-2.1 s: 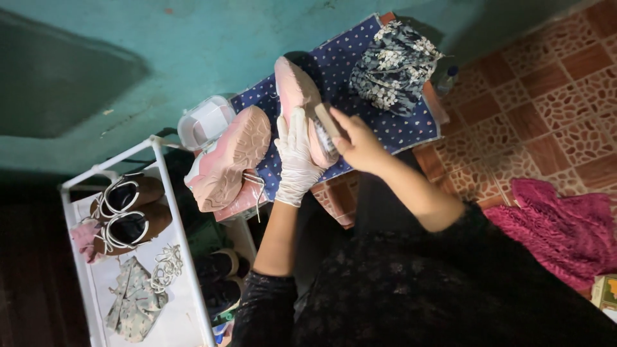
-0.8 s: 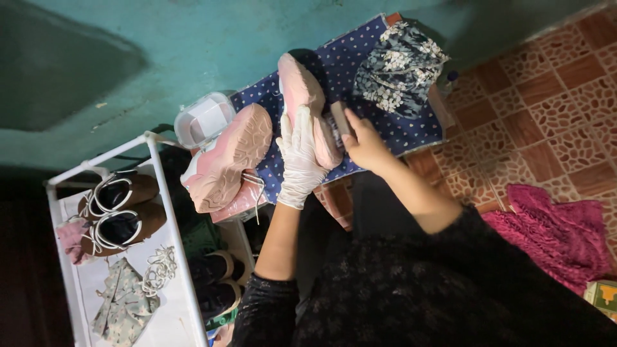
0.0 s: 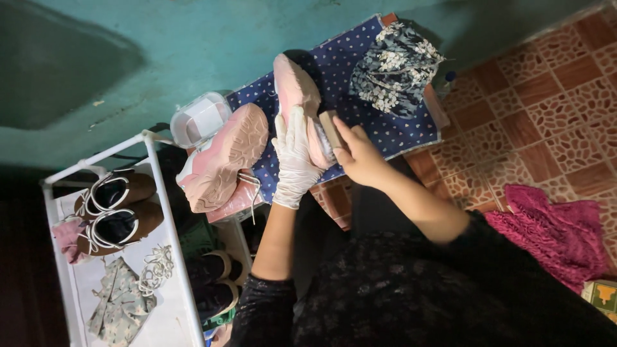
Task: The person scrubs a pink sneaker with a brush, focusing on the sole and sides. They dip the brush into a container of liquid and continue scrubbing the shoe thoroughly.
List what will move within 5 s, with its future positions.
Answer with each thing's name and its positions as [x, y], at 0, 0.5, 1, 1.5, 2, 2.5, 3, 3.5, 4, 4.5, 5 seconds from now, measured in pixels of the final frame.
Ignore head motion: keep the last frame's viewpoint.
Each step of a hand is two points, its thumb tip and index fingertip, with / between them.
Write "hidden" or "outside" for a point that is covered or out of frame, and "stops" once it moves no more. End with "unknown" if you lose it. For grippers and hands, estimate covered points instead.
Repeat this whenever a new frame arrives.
wooden scrub brush: [329, 134] [331, 111] [337, 142] [340, 138] [334, 137] [335, 127] [334, 127] [332, 126] [339, 141] [346, 145] [343, 139]
left hand: [307, 142]/[304, 112] [312, 136]/[295, 109] [309, 141]/[303, 107] [333, 160]/[320, 104] [341, 188]/[306, 118] [341, 190]/[312, 118] [342, 192]/[310, 118] [343, 191]/[309, 118] [342, 196]/[308, 118] [342, 191]/[309, 117] [343, 184]/[309, 117]
right hand: [336, 151]/[335, 117] [340, 126]/[339, 93] [339, 162]/[347, 123] [344, 156]/[350, 121] [341, 151]/[342, 119] [342, 141]/[340, 115] [343, 140]/[338, 112] [342, 137]/[338, 112] [347, 156]/[346, 122] [349, 152]/[351, 125] [346, 146]/[347, 118]

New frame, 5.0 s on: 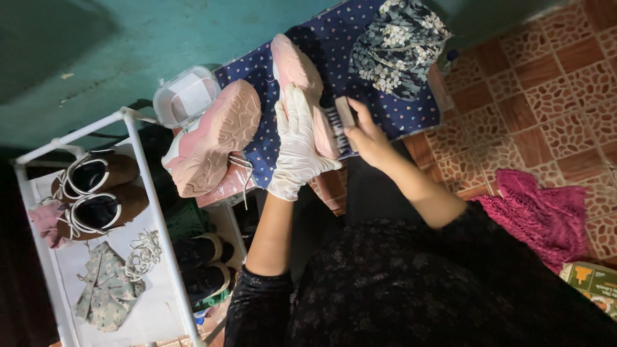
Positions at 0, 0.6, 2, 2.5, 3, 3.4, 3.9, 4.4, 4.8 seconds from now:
wooden scrub brush: [341, 120] [340, 117] [345, 130] [342, 118] [342, 128] [338, 112] [333, 109] stops
right hand: [344, 128]/[345, 97] [340, 113]/[345, 100] [347, 126]/[355, 107] [345, 117]/[352, 98] [343, 128]/[352, 110] [338, 107]/[341, 91] [329, 101]/[329, 86] stops

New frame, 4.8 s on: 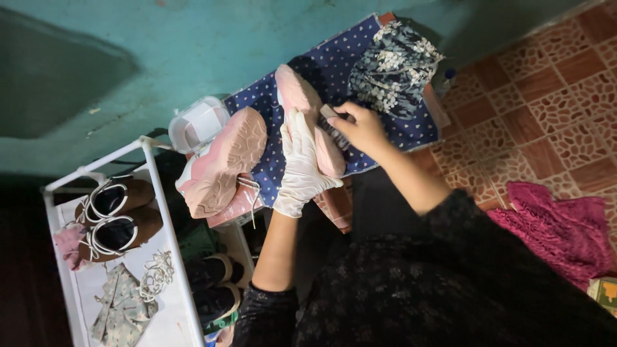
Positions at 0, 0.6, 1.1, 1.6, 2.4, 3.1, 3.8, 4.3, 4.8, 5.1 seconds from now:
pink sneaker: [308, 118] [308, 122] [310, 136] [312, 143] [312, 143] [323, 144] stops
wooden scrub brush: [334, 126] [332, 126] [326, 128] [320, 138] [318, 127] [332, 104] [324, 100] [322, 97] [332, 103] [333, 107]
left hand: [346, 195]/[302, 117] [342, 162]/[294, 117] [325, 159]/[266, 119] [315, 177]/[279, 133] [323, 177]/[283, 130] [310, 110]/[301, 85] stops
right hand: [331, 122]/[333, 112] [335, 127]/[334, 108] [331, 140]/[329, 116] [330, 144]/[324, 133] [325, 138]/[322, 118] [333, 99]/[335, 79] [324, 103]/[326, 79] [321, 100]/[324, 77] [333, 101]/[333, 85] [332, 105]/[332, 90]

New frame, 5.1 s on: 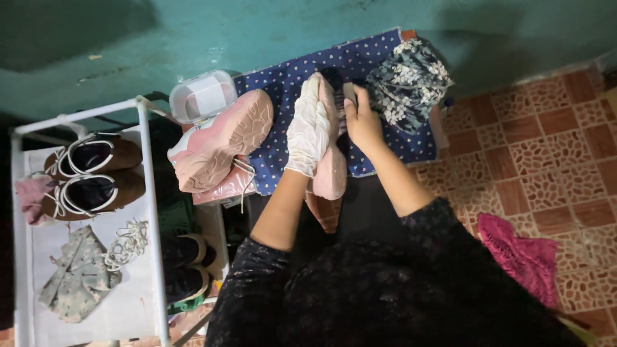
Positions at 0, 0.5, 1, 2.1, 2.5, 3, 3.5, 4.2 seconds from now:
wooden scrub brush: [346, 103] [341, 93] [337, 89] [343, 87] [328, 68] [339, 78] [337, 82] [344, 102]
right hand: [346, 101]/[349, 86] [335, 93]/[342, 75] [332, 88]/[338, 69] [338, 85]/[344, 75] [322, 63]/[330, 57] [337, 74]/[344, 71] [335, 83]/[342, 74] [344, 100]/[349, 94]

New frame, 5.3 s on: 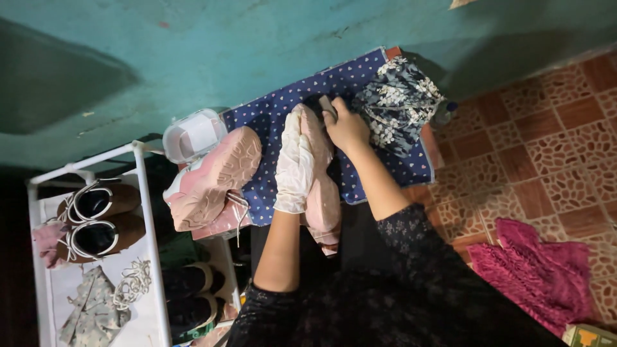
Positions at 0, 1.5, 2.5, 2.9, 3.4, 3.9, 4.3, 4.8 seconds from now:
wooden scrub brush: [326, 110] [332, 131] [319, 144] [324, 142] [317, 128] [315, 116] [321, 119] [318, 113]
left hand: [315, 134]/[308, 106] [300, 137]/[296, 113] [306, 139]/[303, 112] [301, 134]/[302, 110] [310, 139]/[304, 110] [310, 138]/[307, 112] [308, 136]/[301, 111] [308, 135]/[302, 108]
right hand: [324, 113]/[331, 105] [329, 134]/[339, 129] [312, 150]/[325, 118] [318, 149]/[327, 123] [317, 127]/[323, 107] [314, 118]/[318, 101] [319, 123]/[324, 107] [315, 117]/[322, 99]

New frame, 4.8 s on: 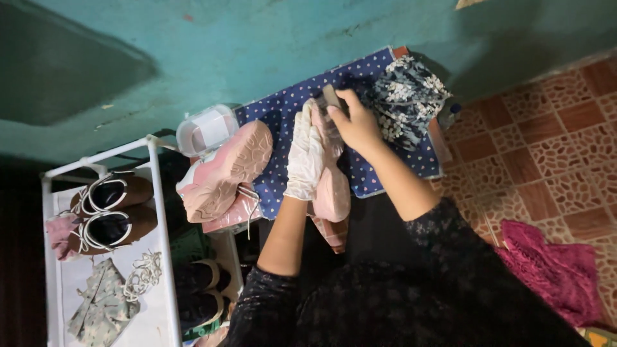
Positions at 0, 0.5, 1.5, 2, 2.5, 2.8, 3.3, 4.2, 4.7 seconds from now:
wooden scrub brush: [330, 105] [335, 110] [347, 115] [338, 119] [340, 106] [341, 106] [331, 103] [335, 122] [337, 123]
right hand: [327, 108]/[333, 92] [332, 113]/[336, 101] [345, 114]/[350, 102] [337, 125]/[342, 105] [339, 105]/[342, 88] [338, 108]/[339, 92] [328, 108]/[329, 93] [336, 128]/[339, 106] [335, 125]/[342, 103]

